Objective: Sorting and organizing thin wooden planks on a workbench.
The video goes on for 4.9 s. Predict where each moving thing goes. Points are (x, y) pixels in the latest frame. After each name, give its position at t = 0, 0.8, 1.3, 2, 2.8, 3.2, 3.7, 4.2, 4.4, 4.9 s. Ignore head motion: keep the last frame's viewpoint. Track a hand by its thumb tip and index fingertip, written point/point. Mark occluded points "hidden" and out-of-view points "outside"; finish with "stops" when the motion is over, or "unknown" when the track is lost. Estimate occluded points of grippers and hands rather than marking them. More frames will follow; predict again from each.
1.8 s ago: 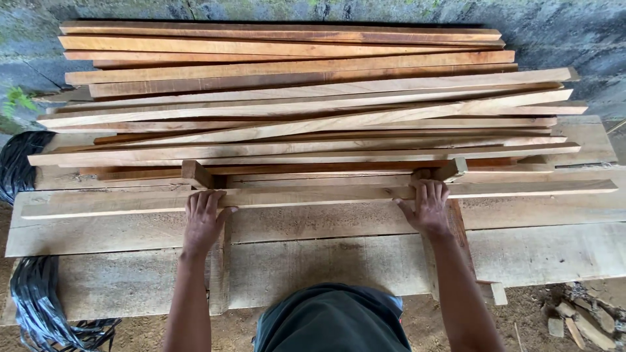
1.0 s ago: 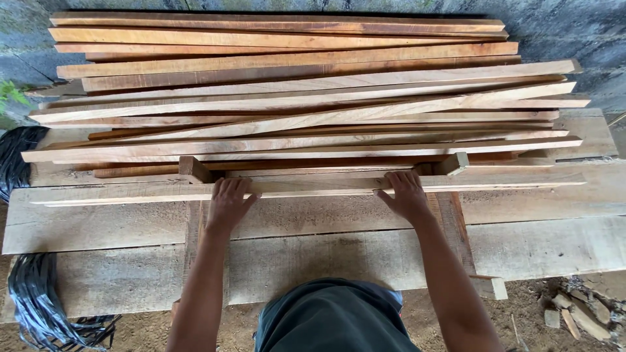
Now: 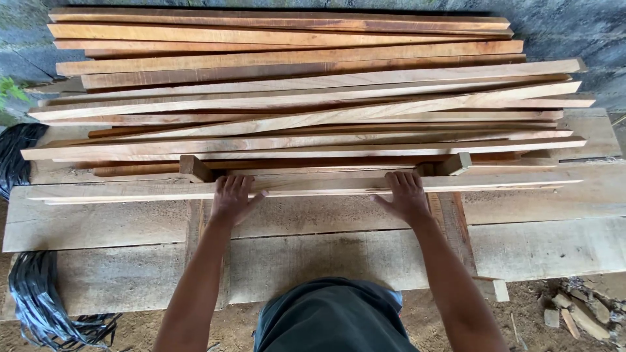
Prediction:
long pale pinkish wooden plank: (296, 143) (296, 143) (296, 143) (296, 143) (304, 129) (302, 130) (312, 134) (309, 111) (326, 114) (330, 139)
long tan wooden plank: (315, 153) (315, 153) (315, 153) (315, 153) (328, 145) (328, 148) (313, 151) stops
left hand: (264, 192)/(251, 180) (313, 206)/(308, 187) (292, 203)/(290, 184) (263, 168)/(258, 172) (268, 168)/(257, 149) (265, 160)/(257, 150) (260, 161)/(256, 151) (267, 118)/(253, 112) (262, 129)/(243, 115) (257, 137)/(238, 121)
right hand: (376, 197)/(387, 176) (325, 205)/(332, 188) (348, 201)/(355, 186) (387, 162)/(394, 167) (376, 156)/(385, 143) (374, 158)/(385, 143) (374, 159)/(386, 144) (388, 139)/(410, 120) (390, 130)/(410, 115) (400, 139)/(419, 118)

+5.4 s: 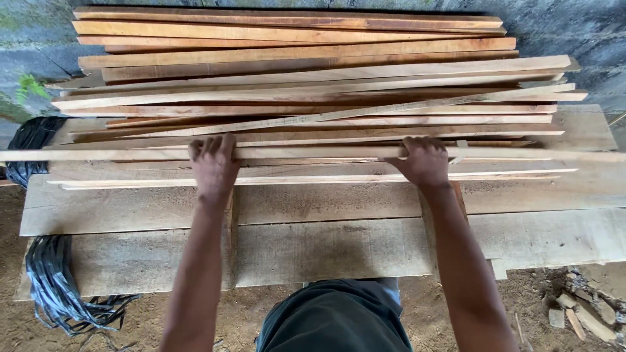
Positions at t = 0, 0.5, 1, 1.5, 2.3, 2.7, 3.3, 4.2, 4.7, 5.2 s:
long pale pinkish wooden plank: (315, 153) (315, 190) (307, 201) (309, 198) (307, 187) (302, 189) (305, 185) (309, 185) (313, 187) (307, 183)
left hand: (235, 145)/(231, 146) (265, 200)/(251, 186) (269, 208)/(258, 195) (260, 203)/(257, 197) (262, 197)/(258, 188) (275, 212)/(263, 188) (274, 211)/(263, 184) (275, 212)/(262, 188) (276, 195)/(265, 189) (260, 147)/(258, 141)
right hand: (385, 160)/(406, 149) (380, 196)/(390, 178) (374, 207)/(382, 191) (387, 201)/(394, 193) (385, 194)/(393, 186) (385, 191)/(391, 184) (393, 201)/(394, 179) (392, 201)/(394, 181) (392, 184)/(395, 181) (397, 150)/(398, 148)

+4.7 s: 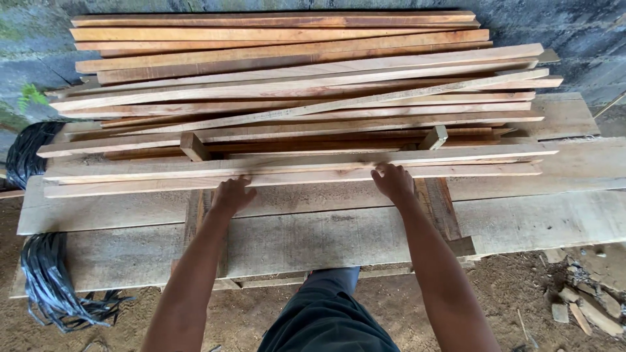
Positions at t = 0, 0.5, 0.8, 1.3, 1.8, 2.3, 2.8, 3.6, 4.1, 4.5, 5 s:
long cream wooden plank: (305, 110) (305, 110) (305, 110) (298, 112) (296, 119) (294, 113) (298, 110) (295, 176) (299, 177) (296, 174) (295, 172)
left hand: (259, 187)/(249, 182) (242, 140)/(240, 134) (242, 127)/(228, 102) (248, 128)/(238, 116) (247, 129)/(237, 118) (228, 112)/(224, 107) (222, 115)/(214, 106) (252, 187)/(238, 173) (242, 190)/(240, 174) (235, 184)/(234, 177) (239, 182)/(233, 174)
right hand: (374, 174)/(377, 171) (376, 139)/(378, 137) (376, 119)/(379, 86) (363, 115)/(371, 97) (365, 123)/(374, 112) (381, 108)/(383, 99) (382, 117)/(391, 100) (377, 181)/(385, 166) (375, 178)/(383, 172) (377, 173)/(380, 165) (381, 175)/(384, 161)

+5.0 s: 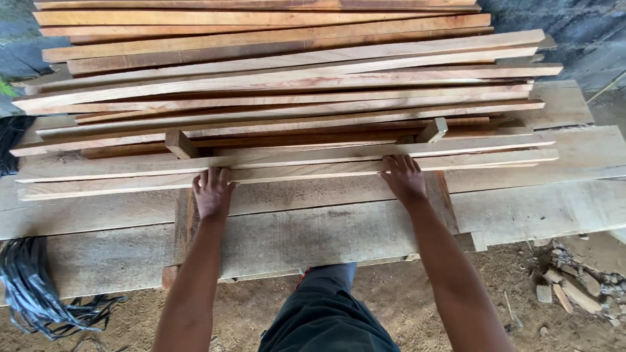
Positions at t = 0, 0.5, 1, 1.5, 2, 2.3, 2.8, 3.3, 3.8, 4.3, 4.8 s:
left hand: (234, 185)/(227, 177) (237, 181)/(229, 174) (238, 182)/(227, 172) (257, 189)/(249, 153) (261, 192)/(252, 161) (265, 187)/(253, 161) (272, 178)/(256, 162) (267, 173)/(257, 162) (267, 169)/(257, 164) (265, 169)/(254, 163) (266, 170)/(253, 159)
right hand: (383, 175)/(386, 160) (386, 178)/(387, 161) (377, 173)/(387, 156) (366, 180)/(369, 149) (360, 182)/(365, 152) (359, 175)/(368, 152) (360, 158)/(366, 154) stops

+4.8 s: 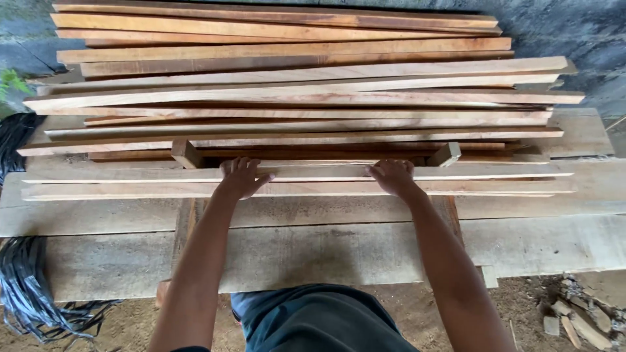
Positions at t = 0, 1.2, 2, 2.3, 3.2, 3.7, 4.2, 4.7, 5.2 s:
long tan wooden plank: (293, 138) (305, 140) (307, 142) (303, 140) (306, 135) (309, 145) (318, 189) (315, 195) (313, 194)
left hand: (271, 175)/(259, 163) (264, 157)/(250, 142) (254, 158)/(249, 146) (255, 152)/(254, 139) (263, 152)/(251, 133) (273, 166)/(253, 146) (272, 202)/(259, 185) (268, 203)/(256, 188) (263, 201)/(255, 186)
right hand: (366, 167)/(374, 169) (359, 153)/(372, 136) (364, 156)/(374, 140) (365, 156)/(373, 138) (349, 147)/(370, 131) (366, 161)/(389, 143) (359, 196)/(376, 180) (359, 199)/(374, 183) (366, 198)/(375, 183)

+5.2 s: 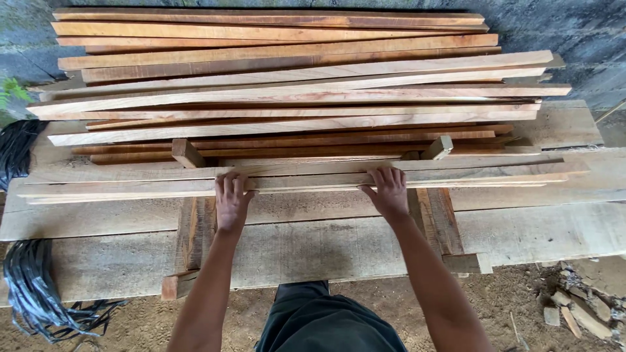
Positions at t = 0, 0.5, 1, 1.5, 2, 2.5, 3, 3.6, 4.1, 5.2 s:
long tan wooden plank: (303, 181) (305, 179) (304, 182) (305, 178) (306, 176) (305, 179) (304, 202) (306, 194) (304, 197) (307, 181)
left hand: (255, 193)/(246, 177) (253, 192)/(247, 175) (256, 194)/(241, 179) (253, 188)/(240, 164) (260, 187)/(246, 158) (256, 190)/(248, 173) (263, 211)/(246, 197) (264, 203)/(252, 191) (253, 209)/(251, 195) (250, 194)/(241, 181)
right hand: (359, 187)/(368, 171) (365, 188)/(372, 171) (364, 188)/(374, 168) (368, 185)/(377, 159) (371, 179)/(375, 154) (362, 185)/(371, 166) (369, 203)/(373, 189) (361, 199)/(368, 187) (368, 202)/(370, 189) (372, 187)/(377, 171)

